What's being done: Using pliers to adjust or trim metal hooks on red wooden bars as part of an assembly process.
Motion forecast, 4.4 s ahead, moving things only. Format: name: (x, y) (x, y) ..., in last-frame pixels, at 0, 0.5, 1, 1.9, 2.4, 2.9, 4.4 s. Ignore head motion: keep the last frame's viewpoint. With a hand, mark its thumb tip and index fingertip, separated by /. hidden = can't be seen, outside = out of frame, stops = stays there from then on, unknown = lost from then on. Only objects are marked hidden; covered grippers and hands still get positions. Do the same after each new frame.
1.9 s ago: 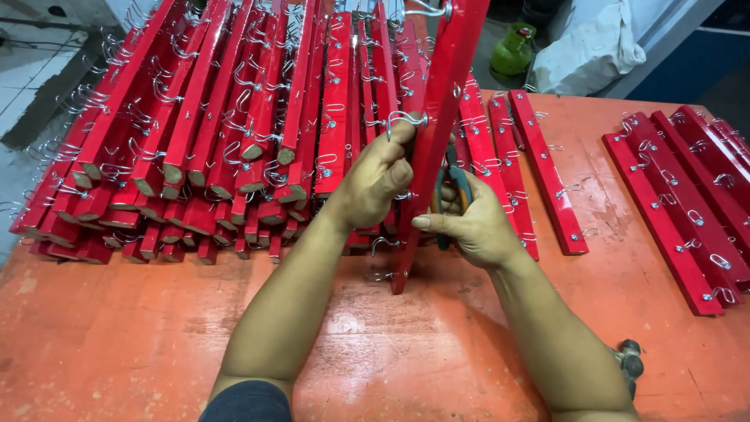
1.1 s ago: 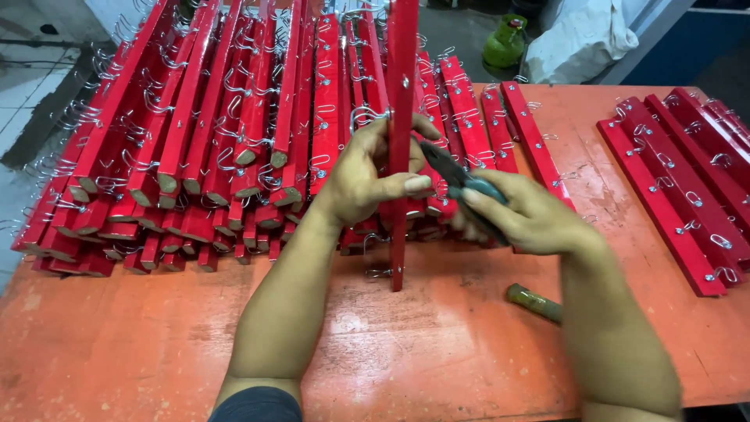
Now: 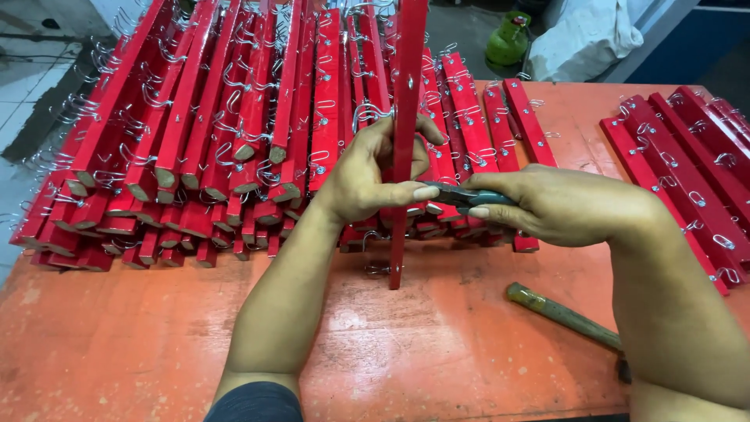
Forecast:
red wooden bar with metal hooks: (404, 135) (397, 136) (402, 138) (477, 178) (632, 140) (538, 160) (375, 165)
pliers with teal and orange handles: (466, 198) (441, 231) (436, 225) (518, 155) (611, 197) (560, 199) (467, 169)
left hand: (435, 192)/(438, 148) (426, 189)/(430, 139) (417, 136)/(429, 134) (409, 113)/(403, 112) (487, 223)/(484, 231) (435, 167)/(435, 146) (403, 168)/(396, 122)
right hand: (475, 214)/(457, 205) (452, 205)/(443, 262) (437, 227)/(432, 243) (465, 214)/(470, 151) (706, 160)/(627, 115) (498, 203)/(509, 197) (473, 183)/(470, 185)

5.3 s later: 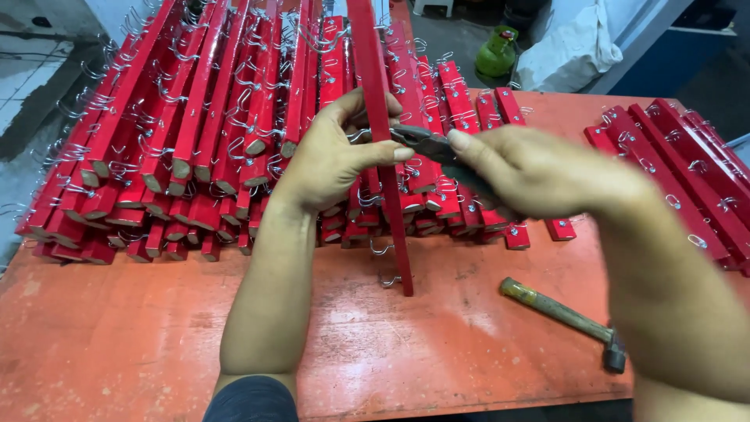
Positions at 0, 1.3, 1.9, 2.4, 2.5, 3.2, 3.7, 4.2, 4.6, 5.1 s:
red wooden bar with metal hooks: (382, 152) (408, 174) (421, 176) (406, 184) (401, 185) (396, 188) (394, 185) (387, 187) (387, 185) (383, 181)
pliers with teal and orange handles: (448, 157) (449, 163) (452, 168) (443, 180) (439, 180) (431, 110) (419, 90) (398, 106) (384, 139) (443, 192)
left hand: (410, 153)/(397, 113) (306, 63)/(328, 59) (298, 69)/(351, 49) (340, 120)/(362, 70) (357, 133)/(360, 75) (379, 132)/(354, 90) (370, 124)/(346, 84) (357, 126)/(335, 84) (354, 121)/(335, 77) (341, 98)/(331, 59)
right hand: (450, 144)/(490, 184) (421, 217)/(425, 191) (428, 217)/(436, 192) (417, 226)/(421, 198) (417, 229)/(419, 193) (448, 132)/(440, 116) (429, 109)/(462, 104) (389, 112)/(449, 131) (377, 141)/(403, 175) (429, 226)/(424, 209)

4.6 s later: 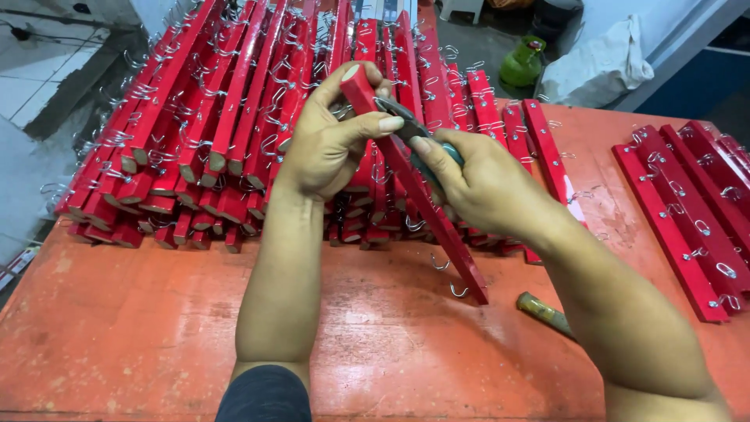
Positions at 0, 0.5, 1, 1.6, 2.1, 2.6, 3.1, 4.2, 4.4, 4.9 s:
red wooden bar with metal hooks: (415, 188) (413, 182) (438, 195) (485, 183) (517, 211) (513, 219) (519, 190) (529, 159) stops
pliers with teal and orange handles: (422, 143) (472, 199) (500, 230) (576, 197) (589, 163) (569, 161) (550, 203) (558, 160) (550, 165) (581, 180)
left hand: (394, 123)/(379, 79) (385, 100)/(377, 61) (416, 121)/(414, 72) (455, 195)/(470, 123) (487, 147)/(514, 157) (527, 228)/(527, 195) (530, 214)/(512, 172) (515, 224)/(522, 196) (524, 220)/(528, 188) (558, 219)/(557, 190)
right hand: (416, 144)/(438, 180) (457, 232)/(452, 215) (487, 260)/(508, 255) (555, 241)/(576, 228) (562, 194)/(575, 163) (533, 177)/(549, 156) (509, 231)/(531, 213) (533, 181)/(542, 171) (530, 181)/(540, 175) (567, 200)/(575, 192)

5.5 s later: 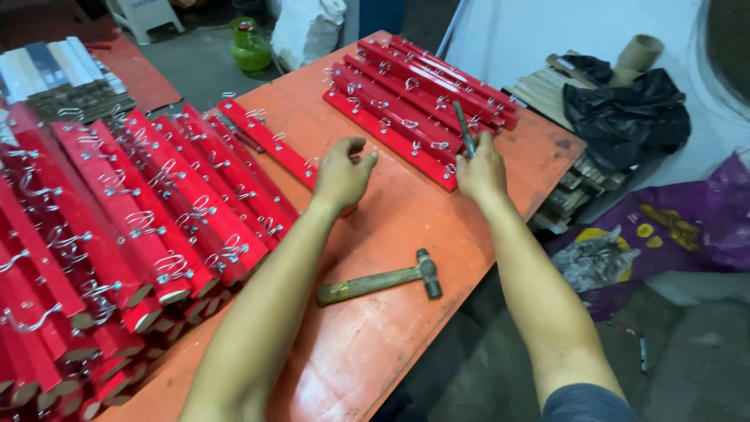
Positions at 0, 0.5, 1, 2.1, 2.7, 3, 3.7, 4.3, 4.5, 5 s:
red wooden bar with metal hooks: (389, 138) (389, 138) (384, 137) (290, 168) (154, 208) (121, 271) (74, 381) outside outside outside
pliers with teal and orange handles: (466, 132) (462, 159) (452, 160) (321, 143) (171, 192) (137, 249) (79, 342) (72, 397) (77, 403) outside
left hand: (376, 155)/(364, 141) (413, 172)/(399, 171) (407, 156)/(403, 163) (284, 271)/(299, 242) outside outside outside outside outside outside
right hand: (460, 158)/(471, 144) (440, 196)/(463, 173) (429, 188)/(452, 170) (291, 136)/(292, 146) (129, 233)/(155, 216) (129, 310)/(135, 263) (76, 404)/(79, 366) outside outside outside

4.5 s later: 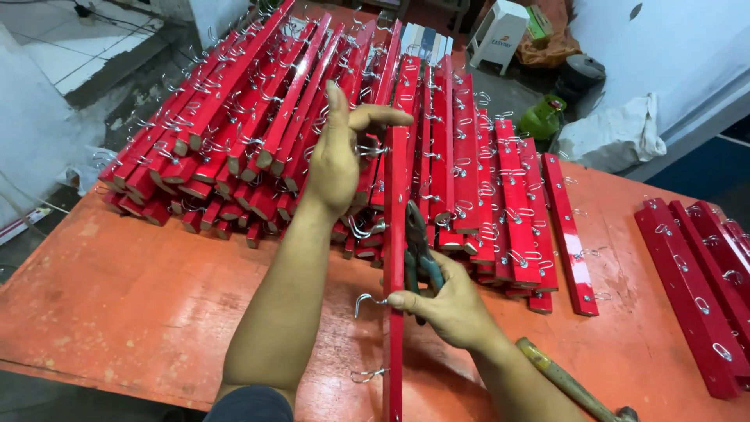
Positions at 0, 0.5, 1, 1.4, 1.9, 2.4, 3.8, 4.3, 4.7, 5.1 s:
red wooden bar with metal hooks: (395, 275) (380, 287) (390, 285) (395, 292) (410, 301) (424, 302) (424, 296) (433, 284) (484, 232) (481, 236)
pliers with teal and orange handles: (420, 258) (403, 266) (415, 264) (422, 266) (477, 246) (521, 217) (459, 247) (481, 238) (543, 187) (538, 195)
left hand: (326, 94)/(409, 122) (326, 85)/(393, 135) (370, 75)/(412, 138) (380, 79)/(427, 143) (432, 115)/(449, 153) (471, 153)/(474, 167) (474, 143)/(472, 168) (462, 116)/(476, 127) (488, 180)/(484, 172) (484, 194)/(495, 171)
right hand: (387, 297)/(402, 278) (372, 308)/(384, 284) (391, 301)/(395, 280) (396, 297)/(403, 282) (468, 279)/(455, 261) (534, 228)/(508, 236) (473, 234)/(444, 262) (447, 249)/(453, 239) (497, 204)/(513, 186) (488, 217)/(506, 191)

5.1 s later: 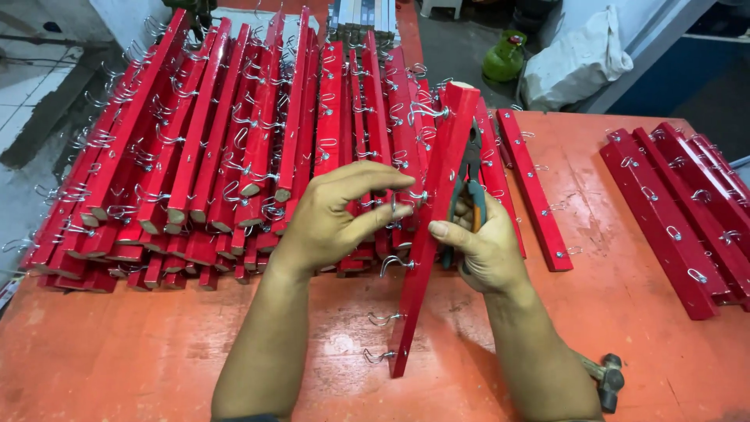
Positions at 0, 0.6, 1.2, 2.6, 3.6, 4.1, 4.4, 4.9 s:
red wooden bar with metal hooks: (430, 232) (393, 251) (391, 261) (394, 271) (387, 269) (419, 219) (461, 188) (445, 183)
pliers with teal and orange handles: (470, 188) (426, 201) (419, 204) (456, 235) (416, 273) (438, 246) (487, 205) (468, 195)
left hand: (405, 208)/(412, 181) (322, 144)/(406, 139) (342, 159)/(398, 138) (412, 207)/(408, 165) (393, 182)/(400, 147) (352, 153)/(355, 107) (405, 207)/(430, 191) (415, 235)/(415, 156)
right hand: (423, 222)/(439, 187) (391, 235)/(407, 213) (391, 235)/(402, 218) (463, 240)/(456, 255) (417, 263)/(406, 295) (413, 282)/(414, 258) (453, 225)/(450, 202) (422, 222)/(439, 207)

